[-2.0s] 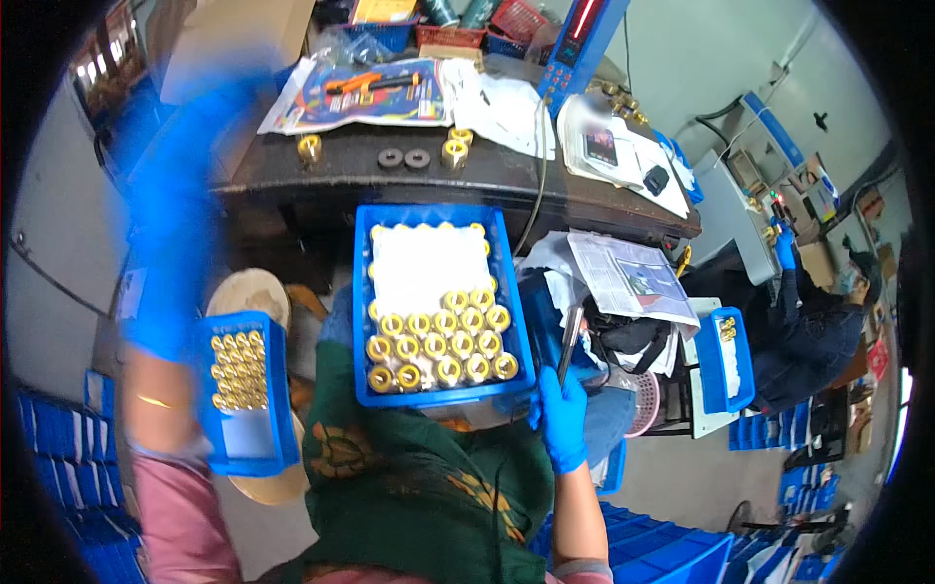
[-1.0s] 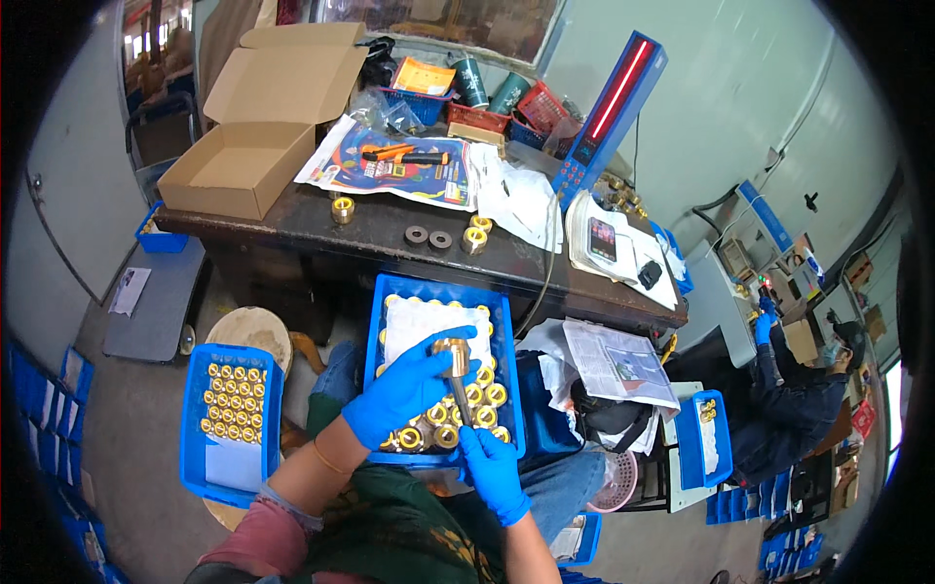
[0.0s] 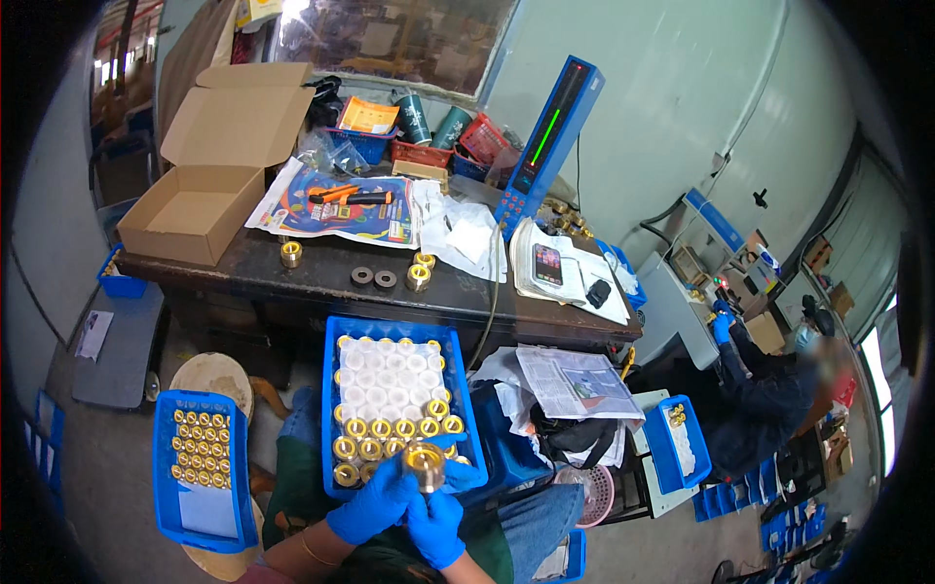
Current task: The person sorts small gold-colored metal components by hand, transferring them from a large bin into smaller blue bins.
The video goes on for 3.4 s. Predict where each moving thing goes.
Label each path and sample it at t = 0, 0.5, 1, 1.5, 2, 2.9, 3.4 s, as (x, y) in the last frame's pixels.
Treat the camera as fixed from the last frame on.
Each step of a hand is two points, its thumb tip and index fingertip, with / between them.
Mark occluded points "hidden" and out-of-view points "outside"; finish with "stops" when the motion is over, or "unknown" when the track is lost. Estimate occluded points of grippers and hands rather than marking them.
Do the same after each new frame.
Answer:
metal gauge probe with cable: (428, 493) hidden hidden hidden (476, 428) (420, 453) (415, 475)
brass fitting: (424, 464) (434, 469) (217, 463) (223, 494) stops
brass fitting: hidden hidden hidden hidden hidden (411, 425) (403, 448)
left hand: (422, 472)/(427, 445) (426, 484)/(416, 433) (228, 470)/(213, 448) (234, 493)/(210, 473) (433, 423)/(434, 396) (414, 436)/(420, 410) (416, 464)/(421, 438)
right hand: (402, 494)/(405, 491) (413, 495)/(413, 503) (435, 455)/(430, 460) (475, 438)/(467, 433) (460, 447)/(453, 453) (407, 469)/(401, 481) (401, 485)/(395, 493)

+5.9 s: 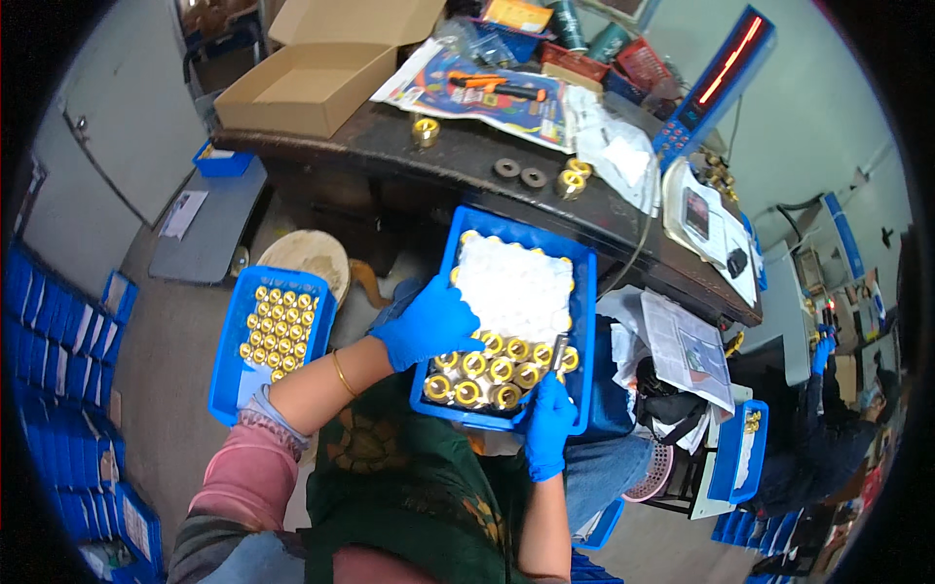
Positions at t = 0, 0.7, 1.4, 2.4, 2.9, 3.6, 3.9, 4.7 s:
metal gauge probe with cable: (558, 356) (509, 371) (523, 403) (557, 352) (548, 353) (482, 360) (500, 372) (499, 387)
brass fitting: hidden (520, 345) (539, 370) (254, 379) (256, 378) stops
brass fitting: hidden hidden hidden hidden hidden (528, 327) (520, 355) (508, 362)
left hand: (474, 348)/(463, 334) (519, 359)/(529, 329) (520, 390)/(525, 355) (262, 371)/(254, 371) (320, 336)/(312, 315) (494, 323)/(505, 299) (502, 360)/(514, 335) (506, 386)/(507, 319)
right hand: (545, 381)/(530, 400) (496, 389)/(495, 394) (503, 402)/(500, 407) (553, 363)/(537, 390) (538, 375)/(520, 394) (486, 388)/(482, 390) (485, 390)/(480, 393) (482, 394)/(483, 400)

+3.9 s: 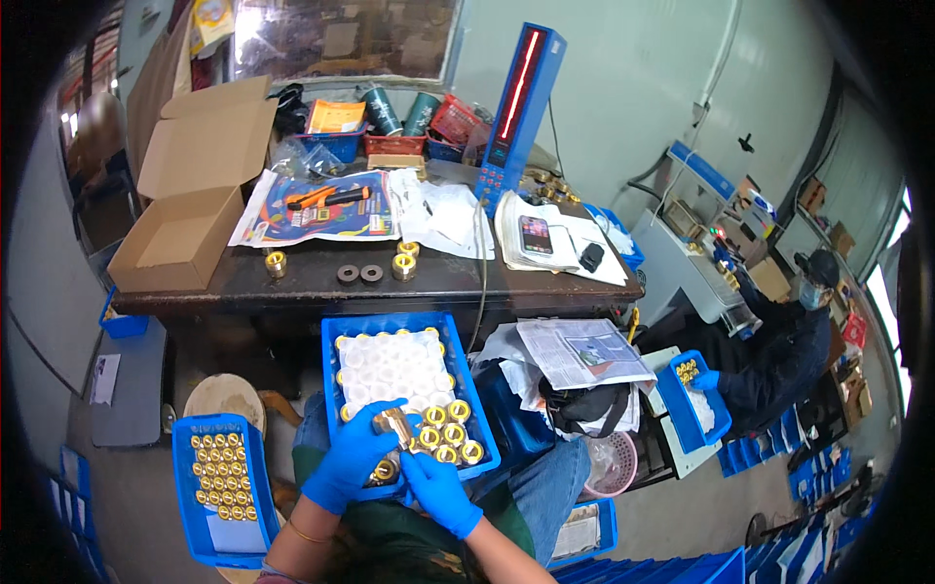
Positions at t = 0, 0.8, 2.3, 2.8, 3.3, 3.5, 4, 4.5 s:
metal gauge probe with cable: (408, 444) (413, 456) (453, 418) (419, 428) (428, 441) (416, 448) (423, 455) (458, 403)
brass fitting: (392, 423) (382, 432) (210, 509) stops
brass fitting: hidden hidden hidden (409, 397) (410, 422) (401, 429) (410, 431) (237, 479)
left hand: (398, 433)/(402, 409) (409, 452)/(389, 400) (413, 432)/(413, 415) (411, 401)/(425, 386) (414, 433)/(411, 408) (405, 435)/(415, 421) (402, 444)/(395, 412) (251, 481)/(224, 453)
right hand: (400, 462)/(400, 467) (401, 467)/(406, 472) (454, 438)/(448, 457) (425, 452)/(422, 475) (413, 458)/(422, 461) (403, 462)/(405, 461) (409, 465)/(409, 465) (457, 423)/(453, 444)

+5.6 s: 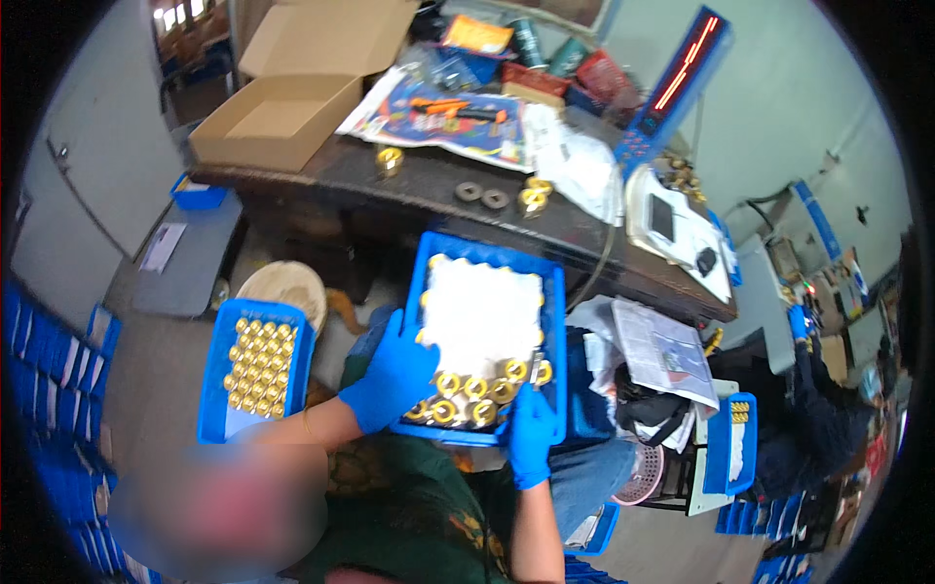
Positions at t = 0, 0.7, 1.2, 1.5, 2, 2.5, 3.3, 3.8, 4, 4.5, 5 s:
metal gauge probe with cable: (535, 369) (478, 388) (488, 404) (501, 408) (483, 405) (539, 369) (528, 377) (518, 377) (503, 381) (482, 392) (498, 399)
brass fitting: hidden (475, 356) (482, 382) (499, 383) (479, 386) (262, 381) (267, 410) (272, 429) stops
brass fitting: hidden hidden hidden hidden hidden hidden hidden hidden (503, 352) (477, 369) (495, 377)
left hand: (431, 385)/(429, 354) (475, 382)/(486, 342) (492, 396)/(488, 364) (496, 401)/(499, 370) (487, 412)/(483, 346) (273, 387)/(263, 356) (275, 401)/(264, 381) (507, 369)/(506, 360) (504, 350)/(503, 332) (499, 386)/(497, 348) (494, 398)/(500, 352)
right hand: (521, 390)/(508, 406) (473, 411)/(463, 427) (469, 415)/(480, 415) (482, 418)/(467, 429) (466, 416)/(462, 423) (531, 384)/(516, 405) (517, 395)/(503, 411) (504, 395)/(497, 409) (501, 397)/(493, 409) (468, 405)/(476, 408) (475, 410)/(477, 415)

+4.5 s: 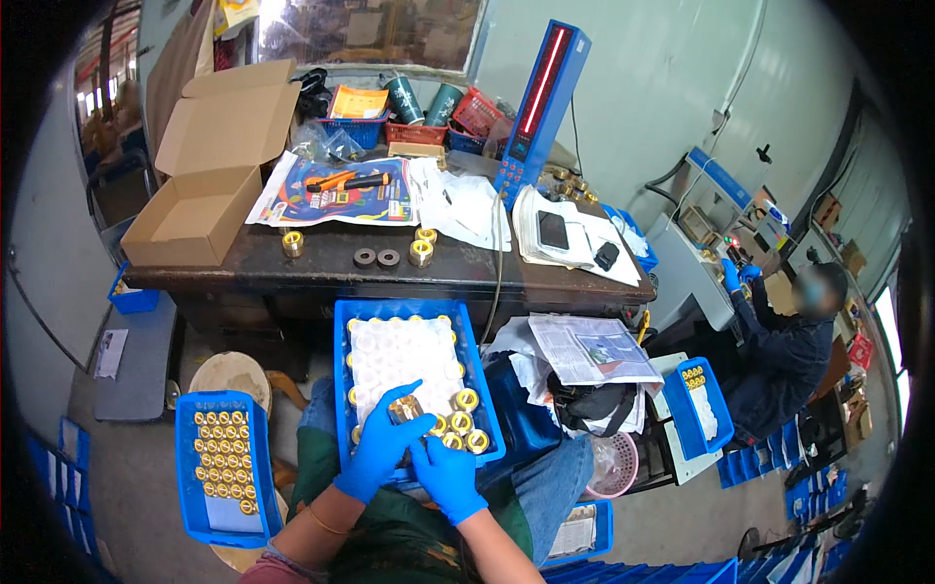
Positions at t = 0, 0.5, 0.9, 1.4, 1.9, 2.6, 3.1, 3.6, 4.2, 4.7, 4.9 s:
metal gauge probe with cable: (421, 431) (436, 433) (391, 441) (466, 399) (466, 407) (456, 426) (439, 442) (441, 431) (413, 424) (458, 398) (459, 400)
brass fitting: (406, 410) (424, 414) (363, 411) (202, 476) hidden hidden hidden hidden hidden hidden hidden
brass fitting: hidden hidden hidden hidden hidden (461, 383) (426, 414) (428, 412) (294, 404) (214, 493) (216, 488)
left hand: (429, 420)/(420, 388) (427, 431)/(424, 391) (376, 425)/(360, 393) (222, 488)/(210, 476) (243, 462)/(226, 439) (460, 377)/(468, 368) (447, 421)/(448, 394) (428, 429)/(428, 395) (307, 419)/(288, 385) (215, 496)/(206, 488) (217, 499)/(204, 487)
right hand: (411, 445)/(421, 446) (417, 447)/(423, 452) (391, 466)/(389, 454) (463, 413)/(459, 433) (461, 422)/(457, 436) (452, 447)/(450, 466) (423, 444)/(436, 447) (419, 445)/(426, 449) (416, 461)/(412, 441) (457, 411)/(453, 434) (457, 415)/(453, 436)

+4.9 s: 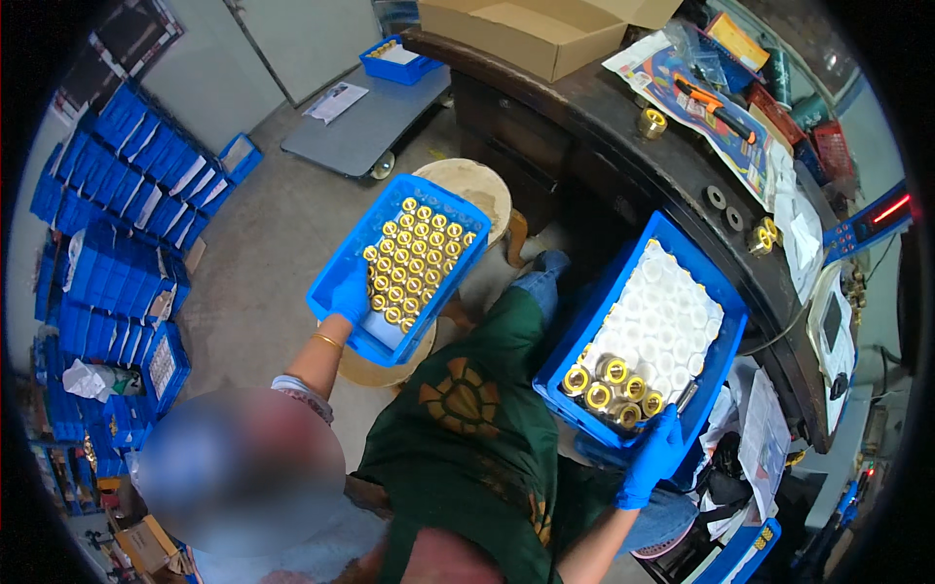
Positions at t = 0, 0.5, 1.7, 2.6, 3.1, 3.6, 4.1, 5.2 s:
metal gauge probe with cable: (685, 397) (675, 396) (621, 405) (680, 399) (688, 402) (686, 408) (666, 382) (620, 398)
brass fitting: hidden hidden (639, 380) (441, 238) (358, 279) hidden hidden hidden
left hand: (363, 284)/(359, 265) (602, 375)/(616, 359) (647, 404)/(661, 366) (449, 256)/(446, 221) (358, 265)/(353, 268) (404, 268)/(403, 247) (623, 392)/(617, 368) (640, 395)/(654, 370)
right hand: (672, 408)/(650, 420) (658, 405)/(638, 419) (609, 406)/(609, 414) (666, 411)/(645, 425) (676, 414)/(653, 427) (673, 416)/(652, 425) (648, 398)/(639, 391) (605, 410)/(602, 419)

